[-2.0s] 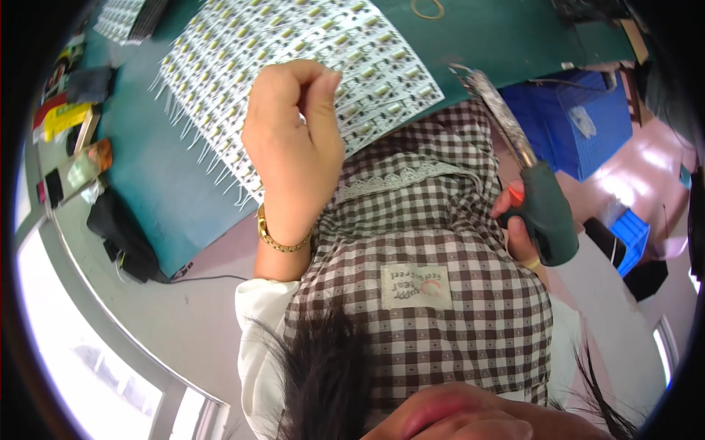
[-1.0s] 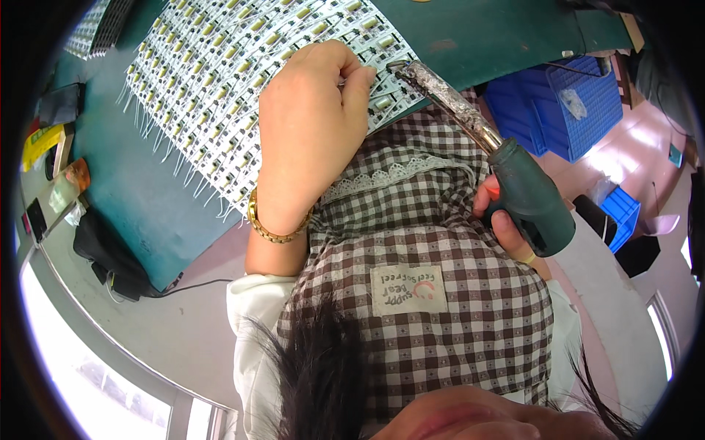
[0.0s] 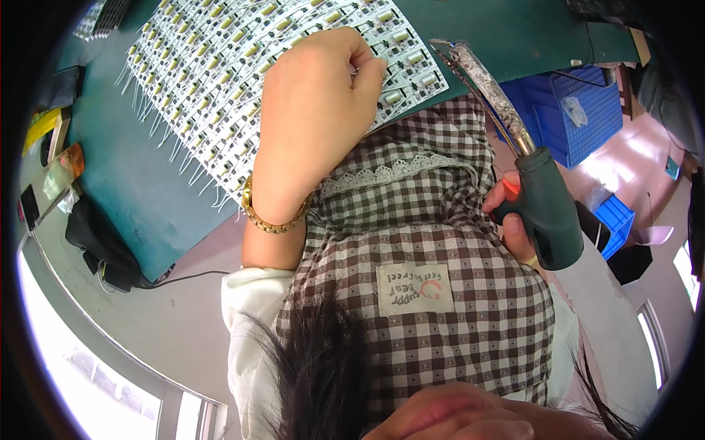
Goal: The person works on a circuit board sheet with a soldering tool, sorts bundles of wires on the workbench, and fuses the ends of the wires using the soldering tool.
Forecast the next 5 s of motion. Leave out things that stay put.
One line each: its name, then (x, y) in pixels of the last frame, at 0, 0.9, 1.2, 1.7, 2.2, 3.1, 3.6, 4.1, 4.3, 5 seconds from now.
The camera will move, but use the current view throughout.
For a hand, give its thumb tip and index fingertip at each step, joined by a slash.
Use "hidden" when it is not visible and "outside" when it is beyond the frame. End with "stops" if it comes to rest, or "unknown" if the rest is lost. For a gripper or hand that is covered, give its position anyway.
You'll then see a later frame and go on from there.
green soldering gun: (540, 178) (549, 154) (548, 147) (564, 138) (563, 142) (562, 125) (573, 131) (598, 159) (614, 182) (614, 211)
white circuit board sheet: (281, 64) (277, 63) (289, 89) (293, 93) (293, 93) (313, 122) (317, 124) hidden hidden (377, 48)
left hand: (375, 65)/(360, 68) (252, 101)/(243, 105) (272, 136)/(264, 142) outside outside (212, 22)/(200, 54) (245, 11)/(229, 31) unknown
right hand: (501, 218)/(504, 158) (512, 194)/(514, 145) (513, 186)/(511, 142) (526, 169)/(531, 135) (526, 167)/(531, 133) (528, 152)/(529, 119) (538, 154)/(541, 125) (562, 172)/(568, 141) (581, 190)/(587, 157) (589, 215)/(595, 187)

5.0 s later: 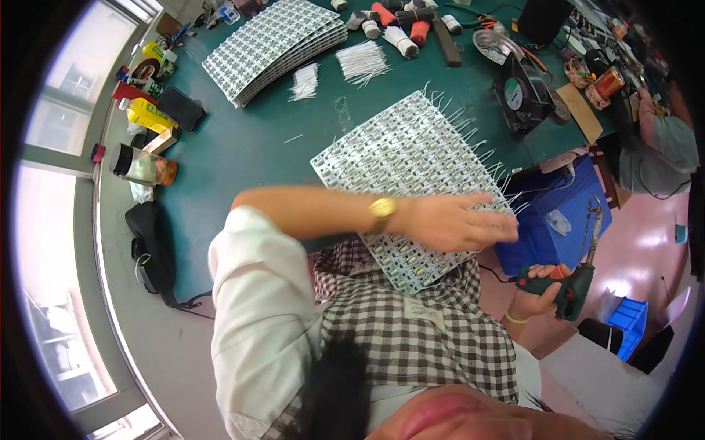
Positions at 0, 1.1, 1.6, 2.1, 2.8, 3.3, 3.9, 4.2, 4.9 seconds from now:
green soldering gun: (582, 277) (566, 229) (559, 200) (523, 117) (410, 117) (500, 133) (526, 173) (528, 193) (529, 202)
white circuit board sheet: (413, 181) (450, 148) stops
banded bundle of white wires: (401, 42) (424, 49) (313, 95) (320, 151) (333, 150) (414, 184) (411, 125) (429, 27) (427, 29)
bunch of long loose white wires: (362, 62) (362, 62) (362, 62) (362, 62) (362, 62) (362, 62) (362, 62) (362, 62) (388, 64)
left hand: (466, 249)/(480, 234) (410, 49)/(429, 45) (331, 109)/(315, 80) (325, 118)/(341, 136) (319, 126)/(356, 129) (434, 214)/(429, 168) (399, 142)/(400, 121) (428, 35)/(422, 29) (389, 86)/(374, 47)
right hand: (560, 287)/(564, 266) (544, 249)/(543, 223) (537, 223)/(533, 198) (499, 159)/(494, 139) (396, 158)/(396, 138) (451, 187)/(471, 149) (497, 201)/(495, 181) (502, 216)/(502, 198) (497, 227)/(502, 206)

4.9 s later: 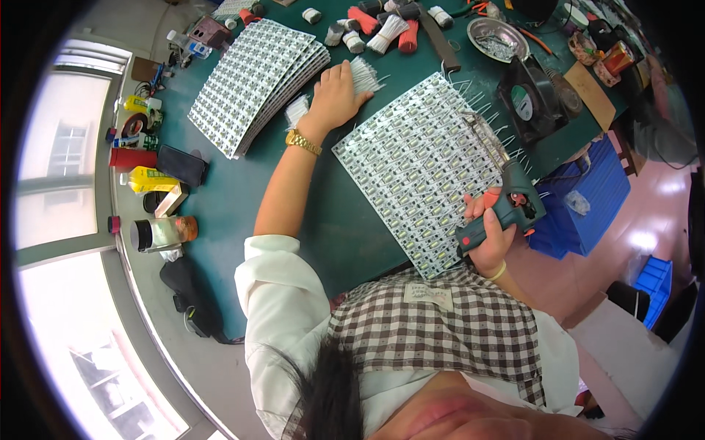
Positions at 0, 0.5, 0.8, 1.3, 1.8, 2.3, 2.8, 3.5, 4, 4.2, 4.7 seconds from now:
green soldering gun: (517, 181) (517, 181) (518, 182) (516, 181) (518, 159) (527, 158) (526, 159) (519, 159) (517, 159) (514, 164) (521, 169)
bunch of long loose white wires: (359, 79) (363, 87) (367, 88) (360, 81) (251, 160) (267, 172) (265, 174) (264, 172) (265, 172) (254, 182) (254, 182)
left hand: (370, 94)/(348, 61) (359, 97)/(352, 82) (363, 98)/(357, 95) (353, 93)/(349, 90) (257, 163)/(252, 155) (289, 176)/(257, 161) (283, 180)/(253, 164) (282, 178)/(250, 160) (276, 179)/(244, 165) (274, 168)/(246, 155) (409, 34)/(428, 29)
right hand: (488, 211)/(491, 190) (488, 213)/(493, 189) (492, 213)/(494, 189) (487, 211)/(491, 188) (492, 192)/(493, 170) (510, 191)/(507, 169) (507, 192)/(505, 169) (500, 194)/(497, 170) (495, 195)/(496, 172) (493, 198)/(494, 175) (493, 201)/(496, 177)

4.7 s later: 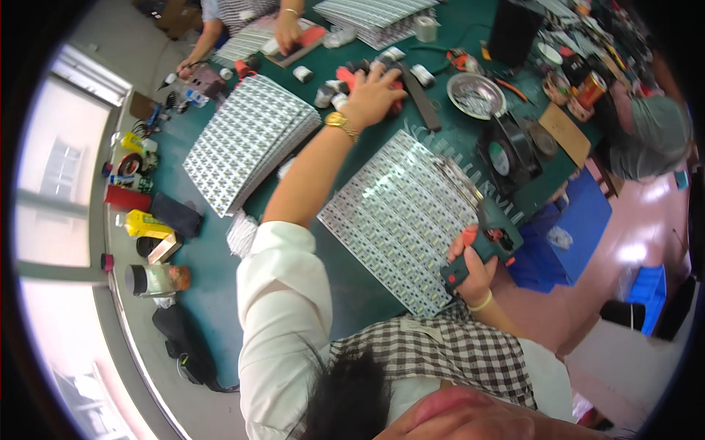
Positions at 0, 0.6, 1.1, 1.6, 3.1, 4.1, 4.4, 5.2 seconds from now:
green soldering gun: (492, 218) (496, 210) (501, 209) (436, 201) (408, 235) (428, 231) (417, 238) (468, 233)
bundle of red wires: (394, 90) (357, 87) (301, 194) (311, 236) (368, 275) (370, 269) (365, 266) (186, 278)
left hand: (390, 98)/(407, 92) (368, 93)/(363, 83) (316, 191)/(314, 184) (323, 217)/(330, 219) (371, 258)/(383, 252) (371, 248)/(390, 251) (368, 245)/(376, 253) (181, 263)/(182, 264)
right hand: (468, 250)/(470, 228) (474, 243)/(474, 222) (484, 242)/(484, 218) (414, 245)/(418, 217) (385, 274)/(382, 257) (395, 276)/(401, 244) (396, 285)/(399, 254) (439, 267)/(447, 243)

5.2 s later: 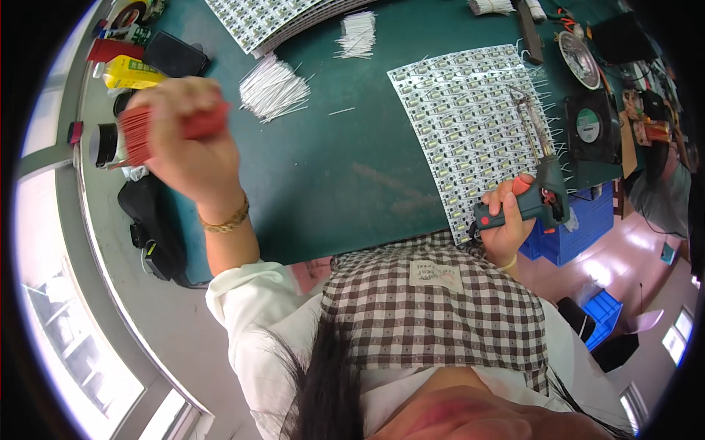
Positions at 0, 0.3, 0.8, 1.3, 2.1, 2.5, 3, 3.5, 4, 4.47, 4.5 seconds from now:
green soldering gun: (550, 176) (549, 171) (550, 180) (547, 177) (544, 176) (542, 174) (539, 176) (535, 174) stops
bundle of red wires: (173, 126) (336, 111) (354, 99) (344, 52) (353, 31) (353, 34) (350, 32) (404, 21) (417, 19) (362, 42) (368, 40)
bunch of short loose white wires: (357, 35) (357, 35) (357, 35) (363, 28) (366, 20) (365, 21) (364, 28) (416, 21) (427, 11) (412, 12) (412, 12)
left hand: (170, 101)/(171, 104) (334, 112)/(331, 98) (354, 97)/(341, 92) (341, 54)/(352, 25) (349, 41)/(343, 23) (349, 44)/(344, 23) (351, 44)/(347, 20) (404, 31)/(393, 16) (414, 26)/(410, 3) (360, 49)/(343, 44) (367, 48)/(350, 43)
right hand: (507, 195)/(522, 174) (509, 194)/(522, 172) (509, 197)/(522, 175) (507, 200)/(521, 176) (503, 203)/(517, 175) (501, 205)/(515, 175) (497, 207)/(512, 176) (492, 208)/(507, 176) stops

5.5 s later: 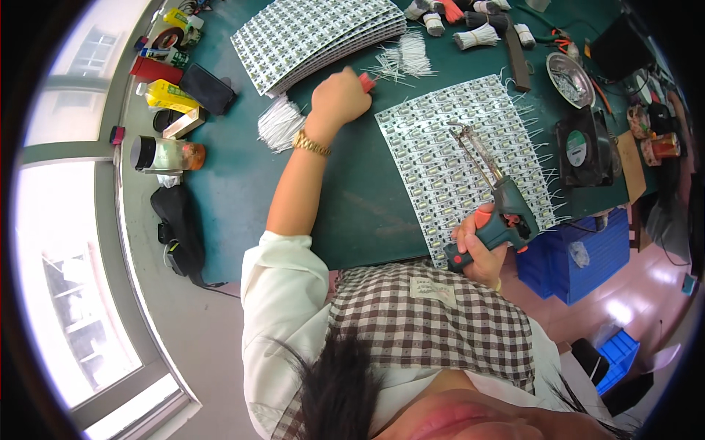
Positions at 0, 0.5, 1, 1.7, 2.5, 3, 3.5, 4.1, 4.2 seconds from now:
green soldering gun: (509, 198) (507, 196) (508, 196) (505, 196) (535, 194) (536, 200) (541, 202) stops
bundle of red wires: (361, 84) (376, 93) (356, 83) (336, 79) (327, 93) stops
left hand: (361, 95)/(347, 74) (376, 105)/(367, 71) (357, 93)/(354, 80) (356, 88)/(333, 73) (308, 67)/(305, 59) (309, 130)/(311, 124) (348, 158)/(350, 154) stops
right hand: (467, 236)/(481, 206) (465, 234)/(479, 204) (465, 235)/(480, 205) (461, 236)/(477, 206) (491, 226)/(507, 200) (496, 231)/(511, 202) (506, 234)/(520, 204) (515, 234)/(527, 204) (512, 231)/(522, 201)

